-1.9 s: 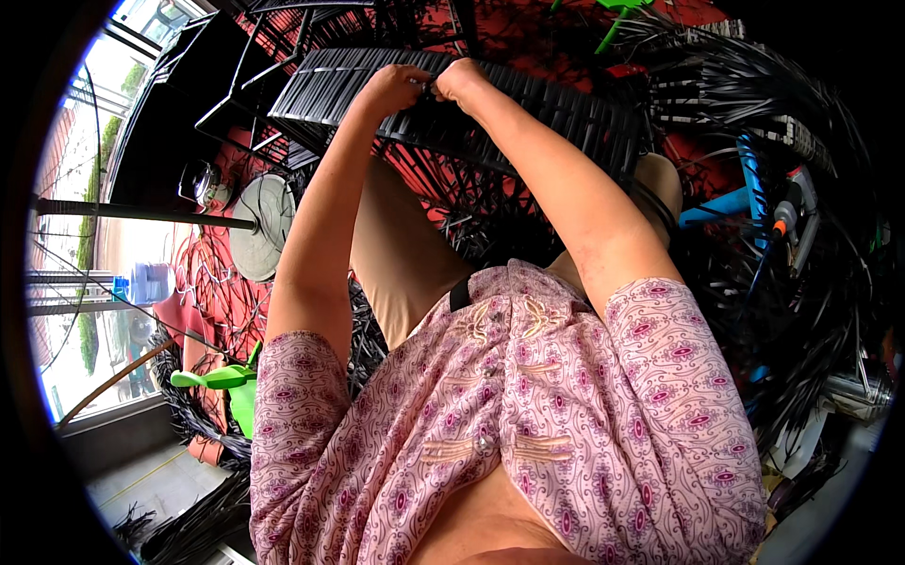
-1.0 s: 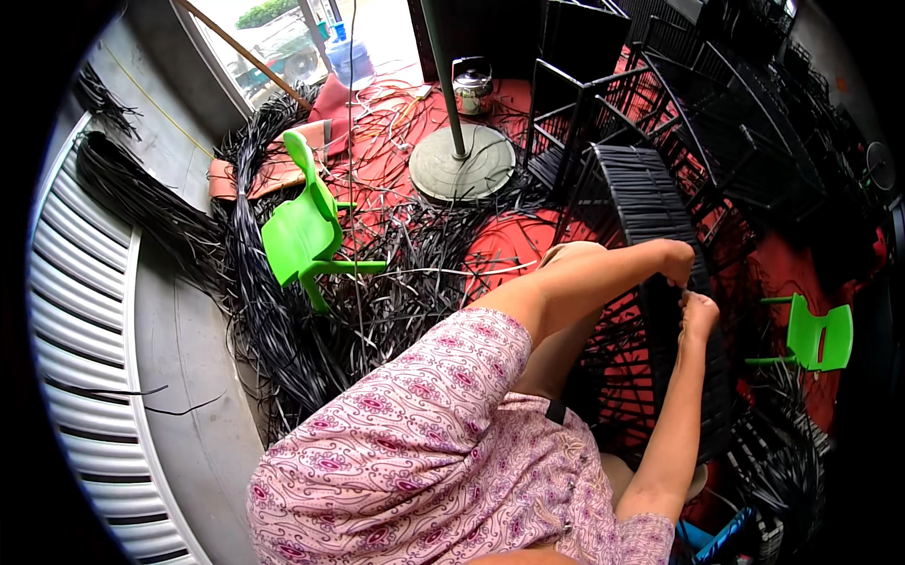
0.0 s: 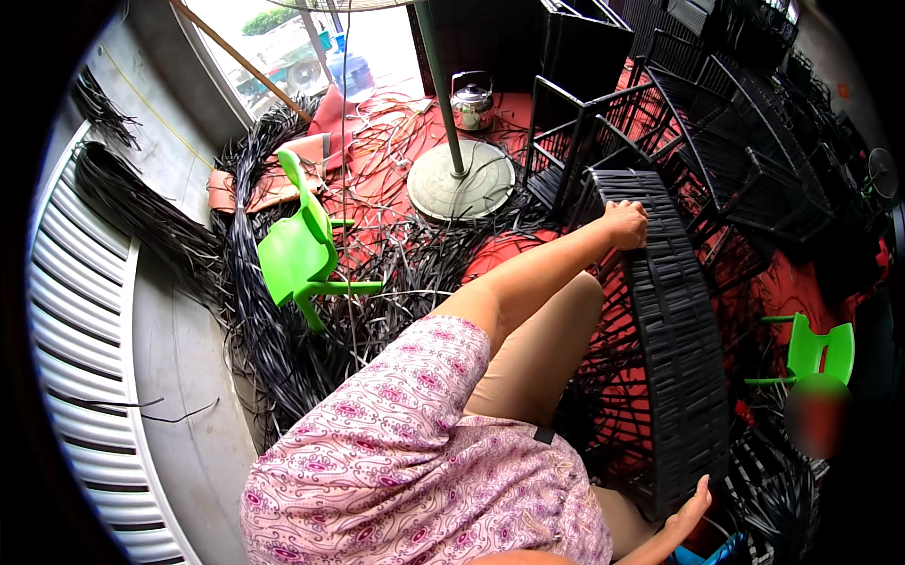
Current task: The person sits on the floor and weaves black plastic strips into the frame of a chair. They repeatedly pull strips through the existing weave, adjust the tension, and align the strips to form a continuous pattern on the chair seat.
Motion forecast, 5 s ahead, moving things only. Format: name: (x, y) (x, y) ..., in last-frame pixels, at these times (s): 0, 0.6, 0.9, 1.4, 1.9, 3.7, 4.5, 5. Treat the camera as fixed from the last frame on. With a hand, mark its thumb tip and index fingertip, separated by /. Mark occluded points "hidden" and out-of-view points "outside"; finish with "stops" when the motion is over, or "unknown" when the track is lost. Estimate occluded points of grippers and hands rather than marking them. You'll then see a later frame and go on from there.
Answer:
black woven chair frame: (679, 339) (701, 366) (676, 374) (693, 371) stops
black plastic strip: (643, 251) (666, 316) (661, 343) (696, 346) (753, 387) (713, 383) (735, 345) (724, 361)
left hand: (639, 248)/(643, 240) (668, 332)/(666, 323) (656, 362)/(661, 346) (698, 342)/(694, 331) (765, 381)/(759, 372) (693, 371)/(696, 365) (744, 341)/(732, 332) (705, 365)/(703, 347)
right hand: (709, 474)/(700, 474) (760, 491)/(755, 496) (752, 504)/(750, 503) (775, 444)/(777, 440) (753, 393)/(747, 382) (713, 394)/(714, 400) (736, 354)/(731, 348) (735, 372)/(730, 367)

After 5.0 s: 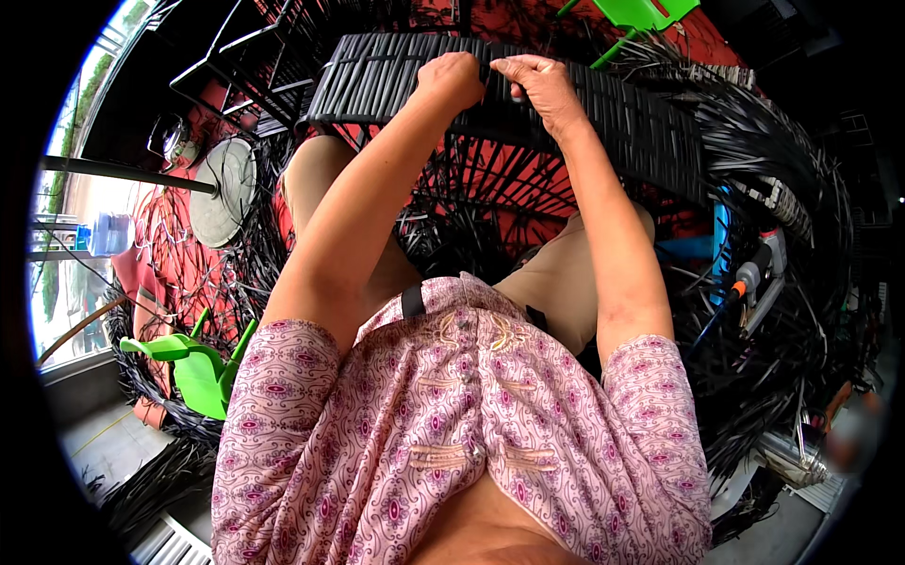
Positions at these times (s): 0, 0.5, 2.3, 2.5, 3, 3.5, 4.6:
black plastic strip: (488, 68) (484, 78) (440, 46) (446, 74) (429, 46) (454, 53) (443, 77)
left hand: (480, 90)/(463, 80) (473, 83)/(465, 81) (402, 65)/(389, 66) (407, 62)/(395, 81) (419, 42)/(409, 56) (435, 76)/(424, 77) (427, 82)/(420, 79)
right hand: (499, 64)/(494, 66) (488, 86)/(492, 82) (468, 37)/(464, 31) (497, 70)/(497, 61) (445, 52)/(443, 43) (463, 39)/(460, 44) (447, 78)/(454, 78)

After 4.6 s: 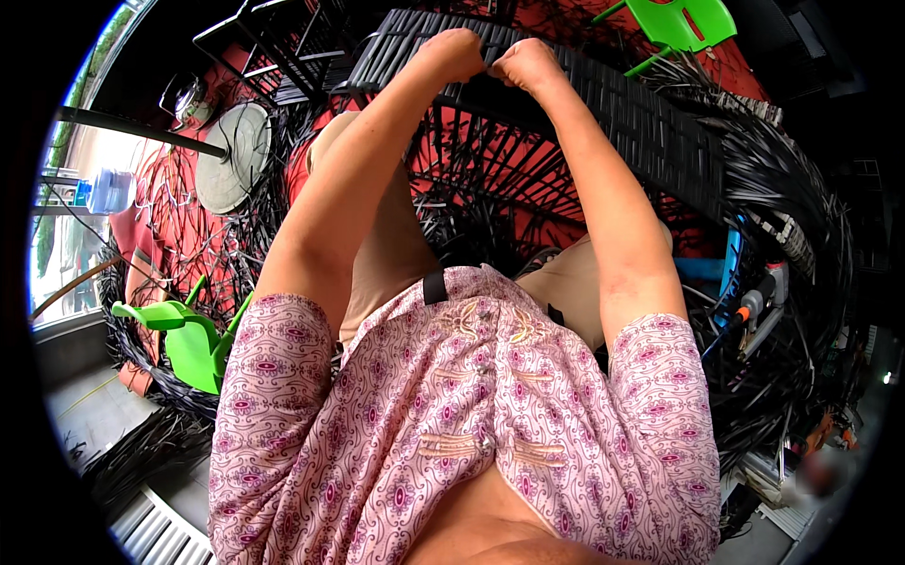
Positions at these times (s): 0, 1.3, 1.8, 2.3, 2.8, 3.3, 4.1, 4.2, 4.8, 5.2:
black plastic strip: (488, 69) (469, 53) (464, 64) (425, 30) (439, 39) (450, 45) (431, 58) (430, 55) (388, 11) (413, 31)
left hand: (471, 71)/(464, 67) (454, 63)/(444, 65) (460, 67)/(452, 73) (410, 17)/(391, 30) (421, 63)/(411, 56) (432, 63)/(417, 63) (425, 62)/(408, 68) (422, 57)/(405, 63) (381, 10)/(375, 23) (399, 51)/(391, 57)
right hand: (493, 71)/(500, 71) (479, 54)/(482, 60) (470, 68)/(472, 70) (441, 30)/(444, 25) (450, 26)/(446, 34) (460, 37)/(456, 45) (436, 54)/(440, 53) (436, 54)/(444, 51) (394, 13)/(393, 17) (415, 25)/(415, 31)

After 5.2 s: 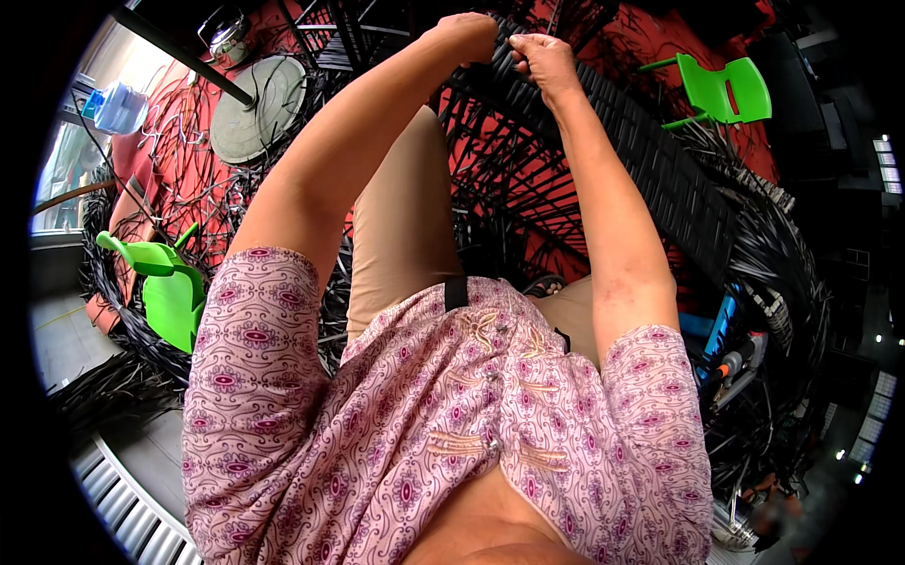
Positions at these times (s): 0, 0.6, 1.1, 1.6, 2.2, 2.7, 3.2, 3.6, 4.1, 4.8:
black woven chair frame: (605, 138) (605, 138) (605, 138) (583, 133) (595, 144) (531, 134) (526, 122) (524, 117) (539, 118) (527, 118)
black plastic strip: (503, 41) (488, 53) (466, 37) (437, 44) hidden hidden hidden hidden hidden hidden
left hand: (482, 55)/(471, 58) (479, 54)/(469, 61) (461, 43)/(446, 49) (419, 32)/(410, 40) (435, 30)/(446, 41) (311, 35)/(319, 37) (334, 30)/(333, 37) (312, 48)/(313, 52) (482, 137)/(499, 93) (426, 104)/(434, 74)
right hand: (511, 37)/(507, 42) (491, 58)/(495, 59) (477, 44)/(480, 44) (666, 169)/(673, 164) (726, 267)/(716, 272) (671, 257)/(684, 269) (679, 264)/(679, 263) (677, 259)/(683, 259) (560, 185)/(584, 148) (588, 199)/(616, 176)

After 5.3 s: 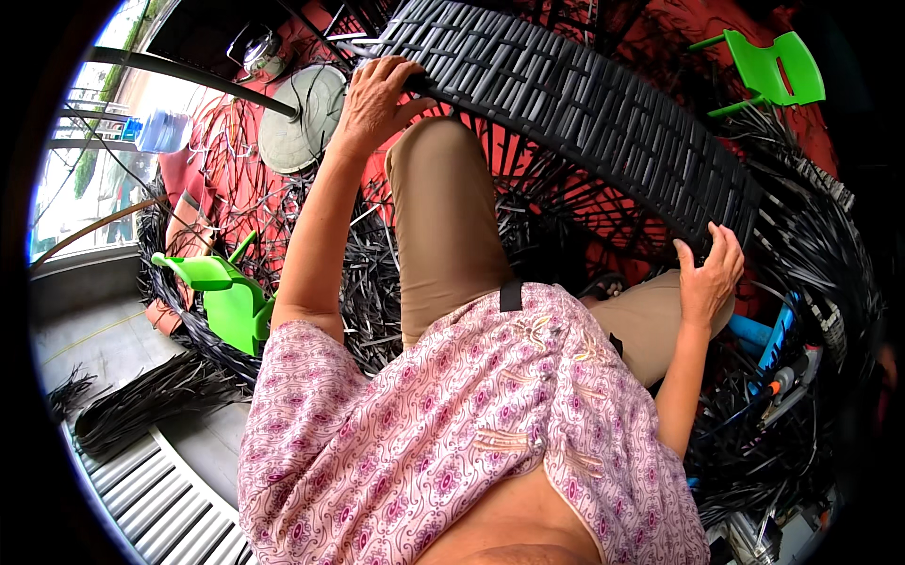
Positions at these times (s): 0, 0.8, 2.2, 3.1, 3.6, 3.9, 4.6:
black woven chair frame: (580, 110) (586, 115) (583, 110) (592, 107) (605, 125) (597, 116) (579, 115)
left hand: (431, 101)/(418, 65) (503, 92)/(488, 54) (543, 97)/(536, 66) (553, 101)/(547, 66) (542, 96)/(532, 72) (554, 93)/(543, 65) (506, 51)/(471, 36)
right hand: (685, 242)/(713, 225) (610, 176)/(644, 153) (598, 132)/(624, 116) (622, 144)/(651, 130) (686, 181)/(705, 181) (721, 197)/(732, 198) (686, 178)/(706, 169)

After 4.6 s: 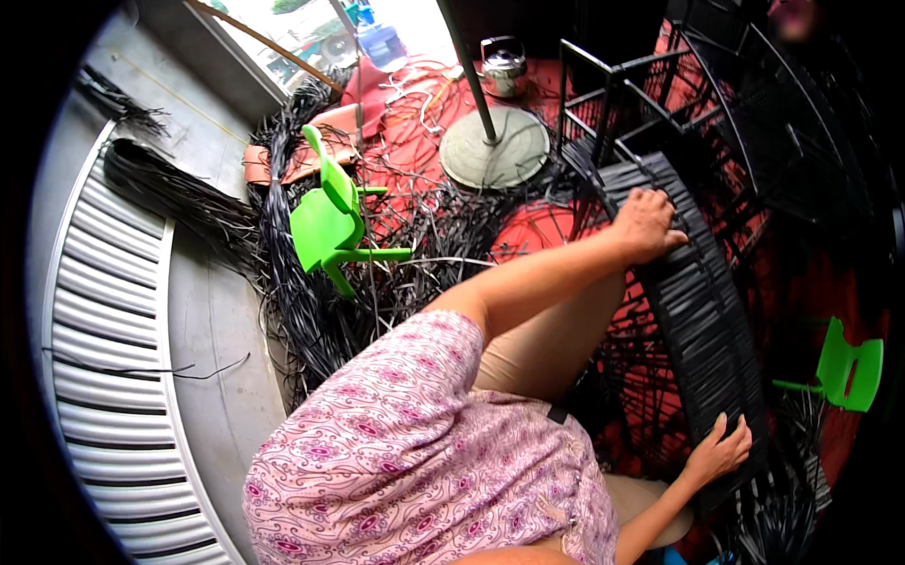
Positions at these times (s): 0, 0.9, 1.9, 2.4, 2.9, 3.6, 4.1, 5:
black woven chair frame: (693, 325) (690, 315) (696, 321) (700, 322) (701, 318) (707, 359) (718, 386) (724, 392)
left hand: (682, 243)/(667, 212) (662, 215)/(646, 180) (659, 210)/(647, 177) (700, 302)/(704, 274) (676, 331)/(686, 300) (639, 265)/(644, 246) (697, 360)/(720, 335) (693, 367)/(713, 342)
right hand: (727, 416)/(745, 417) (729, 414)/(746, 416) (732, 439)/(747, 439) (732, 438)/(748, 438) (733, 439)/(749, 437) (718, 445)/(738, 447) (668, 524)/(677, 527) outside

